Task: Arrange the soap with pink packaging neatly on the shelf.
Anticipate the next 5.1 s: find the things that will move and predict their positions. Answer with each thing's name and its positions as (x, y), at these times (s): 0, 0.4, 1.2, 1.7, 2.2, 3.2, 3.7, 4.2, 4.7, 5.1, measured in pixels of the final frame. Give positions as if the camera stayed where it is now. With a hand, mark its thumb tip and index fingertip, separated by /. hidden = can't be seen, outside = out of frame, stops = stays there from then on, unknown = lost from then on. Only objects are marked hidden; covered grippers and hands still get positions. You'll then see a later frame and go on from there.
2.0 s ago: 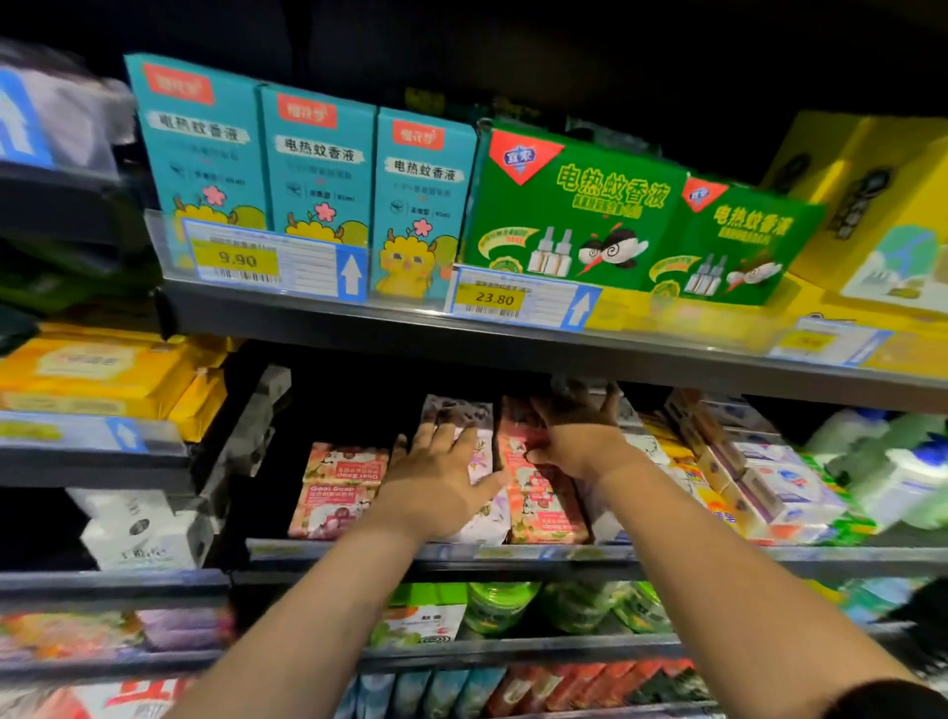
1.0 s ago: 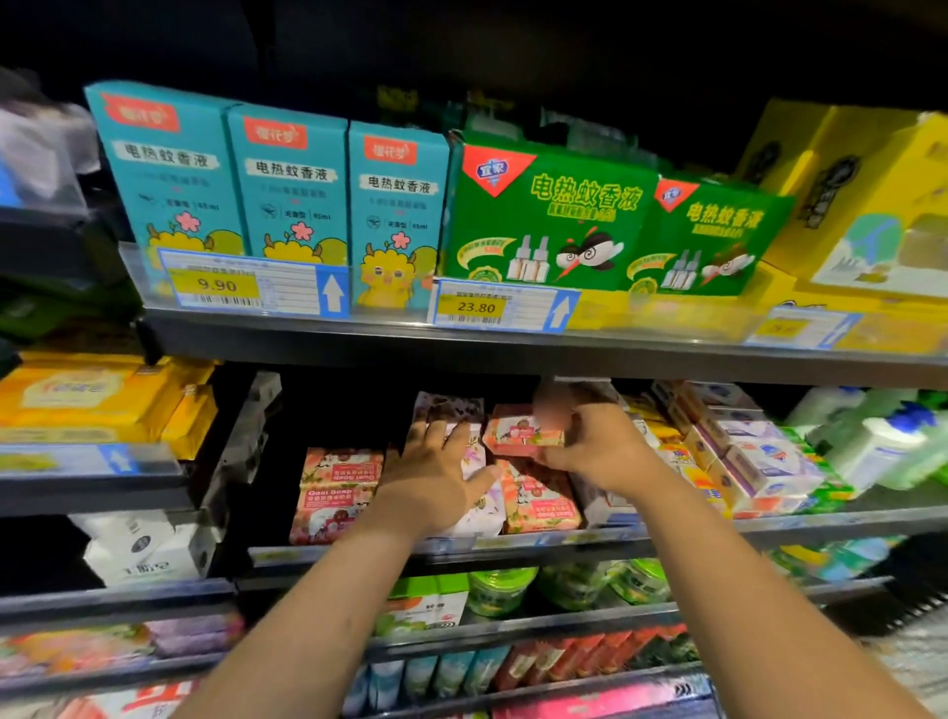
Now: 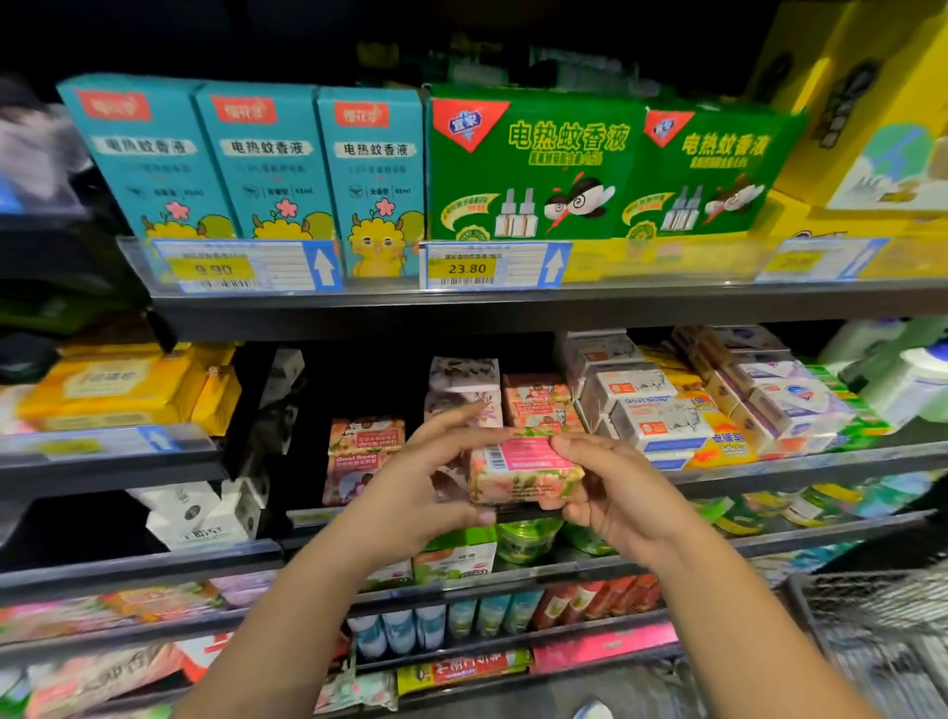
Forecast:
pink soap box: (523, 468) (500, 480) (497, 468) (495, 478) (516, 490) (519, 448) (473, 432) (371, 392) (377, 403) (368, 400)
left hand: (499, 518)/(506, 429) (479, 462)/(481, 454) (486, 487)/(470, 439) (524, 507)/(505, 446) (515, 524)/(516, 472) (470, 467)/(492, 423) (476, 461)/(468, 398) (365, 407)/(358, 368) (358, 412)/(386, 382) (397, 423)/(397, 418)
right hand: (547, 445)/(530, 450) (538, 463)/(519, 444) (542, 440)/(506, 453) (499, 540)/(503, 498) (494, 518)/(491, 453) (543, 464)/(537, 426) (493, 454)/(497, 390) (454, 437)/(466, 393) (452, 439)/(464, 395) (465, 429)/(468, 396)

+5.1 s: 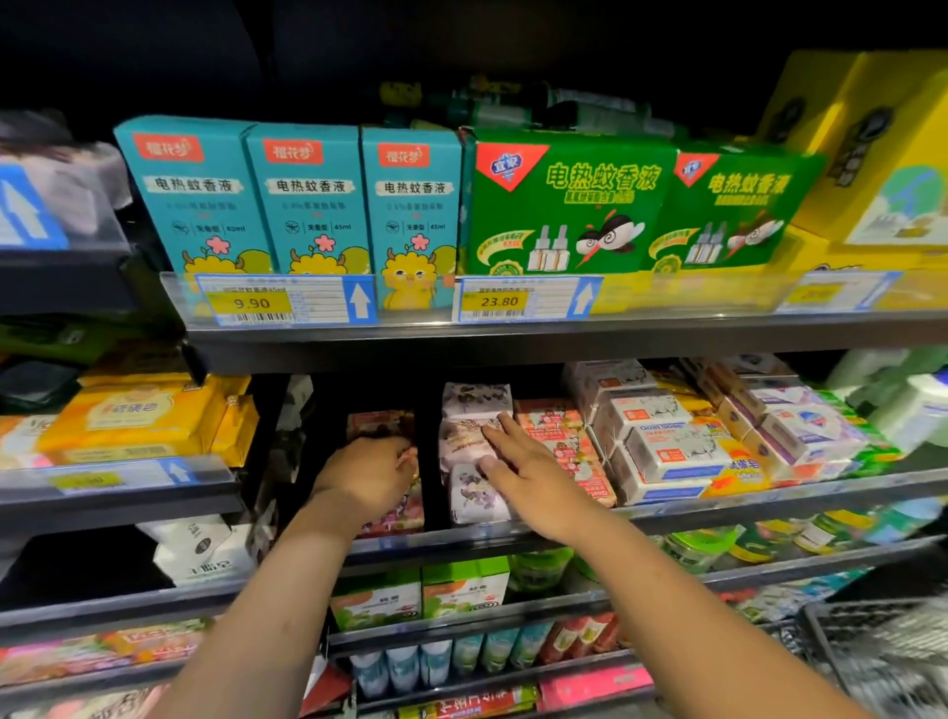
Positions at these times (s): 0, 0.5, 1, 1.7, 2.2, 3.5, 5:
pink soap box: (545, 412) (545, 412) (542, 411) (543, 412) (558, 388) (528, 509) (532, 512)
left hand: (412, 451)/(410, 445) (525, 445)/(508, 405) (529, 452)/(508, 411) (524, 448)/(508, 404) (528, 447)/(510, 406) (516, 536)/(511, 459) (525, 523)/(507, 479)
right hand: (482, 457)/(483, 423) (553, 440)/(547, 405) (556, 447)/(538, 389) (557, 433)/(543, 393) (558, 401)/(556, 390) (551, 478)/(541, 472) (546, 534)/(545, 483)

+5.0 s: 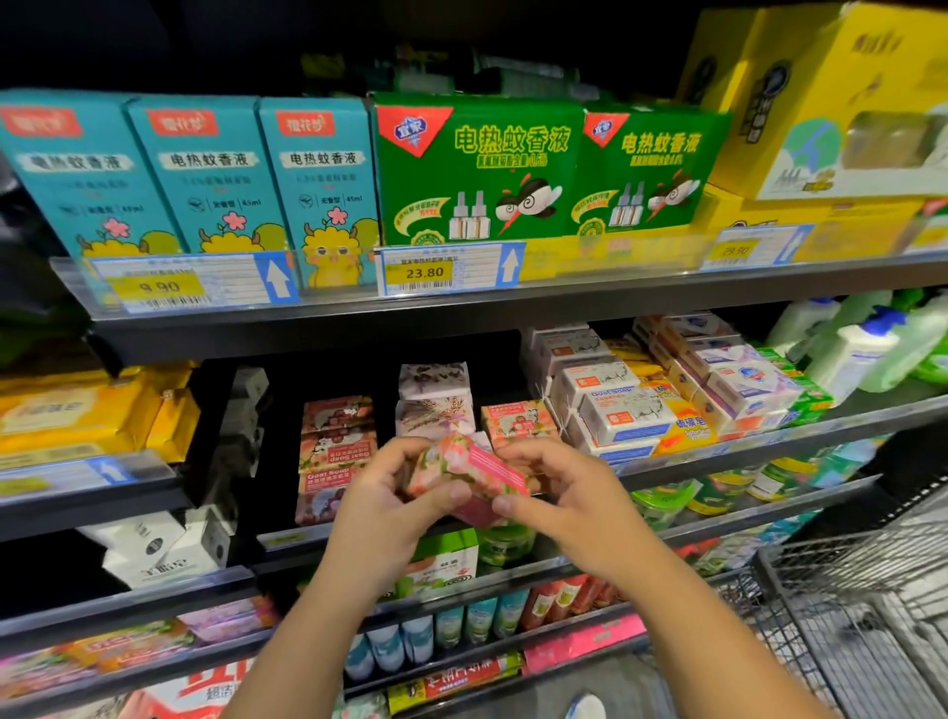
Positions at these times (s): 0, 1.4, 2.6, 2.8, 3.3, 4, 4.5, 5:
pink soap box: (471, 477) (491, 491) (396, 430) (352, 403) (340, 403) (328, 403) stops
left hand: (469, 490)/(454, 451) (472, 469)/(463, 461) (412, 473)/(398, 410) (369, 427)/(347, 386) (331, 411)/(324, 371) (478, 421)/(467, 381) (483, 431)/(466, 388) (483, 430)/(465, 387)
right hand: (495, 500)/(492, 451) (508, 456)/(509, 464) (425, 450)/(424, 394) (429, 432)/(429, 393) (420, 452)/(429, 398) (521, 446)/(506, 386) (529, 456)/(508, 395) (525, 437)/(505, 400)

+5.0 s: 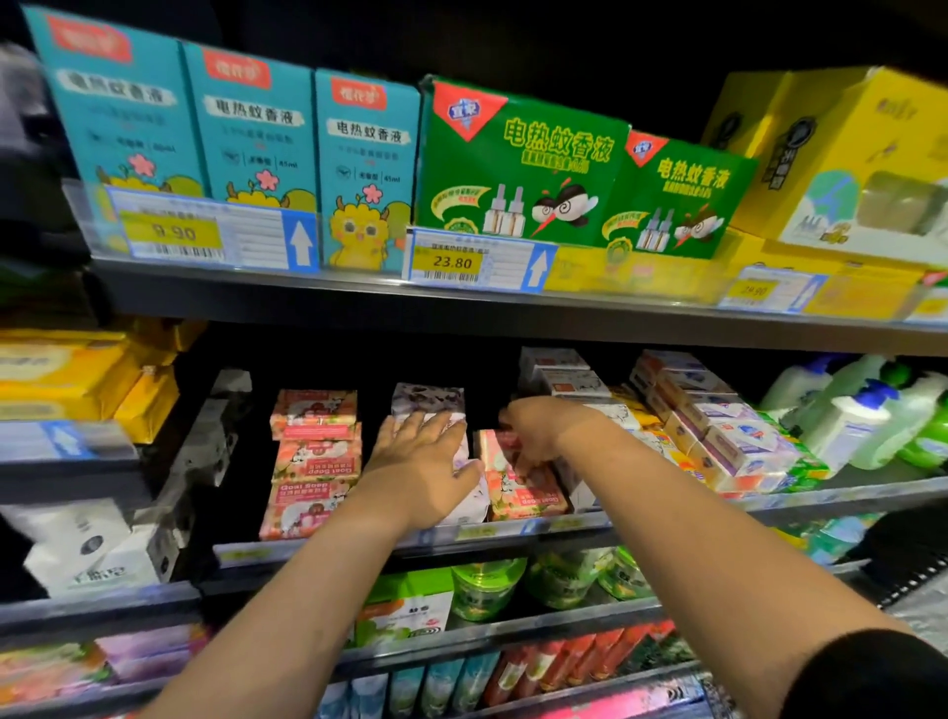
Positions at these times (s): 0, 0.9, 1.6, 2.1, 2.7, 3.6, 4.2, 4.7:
pink soap box: (504, 451) (537, 376) (472, 420) (475, 425) (468, 433) (455, 445) (489, 440) (471, 435)
left hand: (478, 456)/(462, 411) (495, 487)/(503, 395) (442, 489)/(436, 430) (450, 471)/(431, 442) (407, 435)/(413, 457) (448, 478)/(429, 425) (472, 512)/(444, 435) (454, 499)/(430, 422)
right hand: (519, 471)/(501, 430) (534, 415)/(527, 430) (505, 415)/(470, 459) (499, 463)/(480, 441) (474, 515)/(481, 421) (450, 526)/(459, 467) (495, 485)/(508, 438) (491, 493)/(498, 426)

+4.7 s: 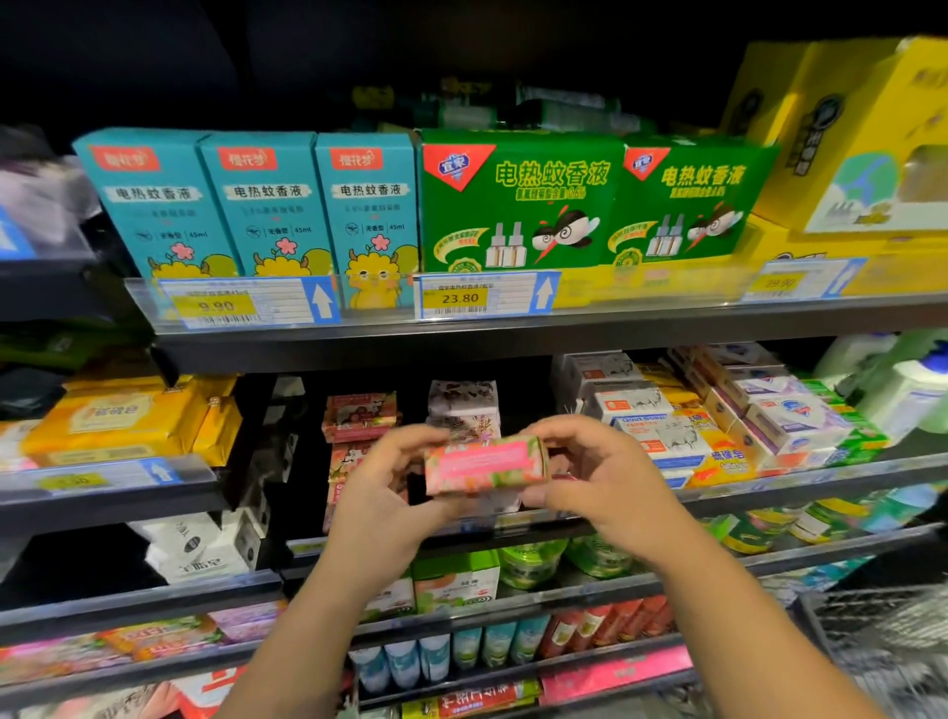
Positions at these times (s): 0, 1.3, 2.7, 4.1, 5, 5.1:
pink soap box: (484, 467) (457, 473) (359, 451) stops
pink soap box: hidden hidden (536, 484) (564, 457) (553, 468) (546, 474)
left hand: (483, 506)/(456, 439) (479, 519)/(458, 435) (515, 467)/(500, 417) (527, 488)/(538, 401) (540, 517)/(532, 426) (533, 504)/(523, 430)
right hand: (516, 501)/(518, 440) (478, 487)/(479, 426) (577, 496)/(539, 440) (566, 413)/(556, 430) (570, 439)/(552, 445) (564, 437)/(538, 449)

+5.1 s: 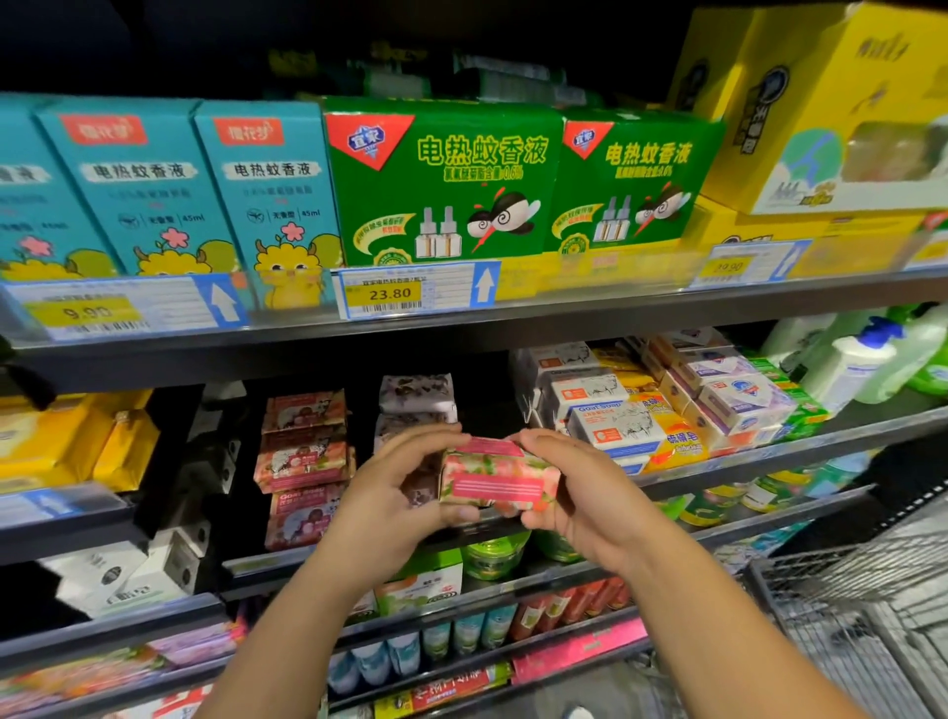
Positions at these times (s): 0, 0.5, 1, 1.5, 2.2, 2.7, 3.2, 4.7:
pink soap box: (498, 476) (477, 477) (471, 482) (501, 430) (535, 449) (526, 449) (518, 424) (332, 494)
left hand: (484, 510)/(472, 431) (467, 494)/(447, 438) (458, 498)/(448, 449) (486, 452)/(465, 409) (545, 491)/(523, 440) (517, 435)/(494, 418) (483, 448)/(490, 398) (373, 453)/(363, 421)
right hand: (516, 435)/(490, 448) (500, 461)/(495, 449) (504, 519)/(495, 446) (514, 473)/(520, 434) (531, 475)/(526, 421) (540, 437)/(541, 423) (552, 446)/(541, 406) (496, 438)/(492, 438)

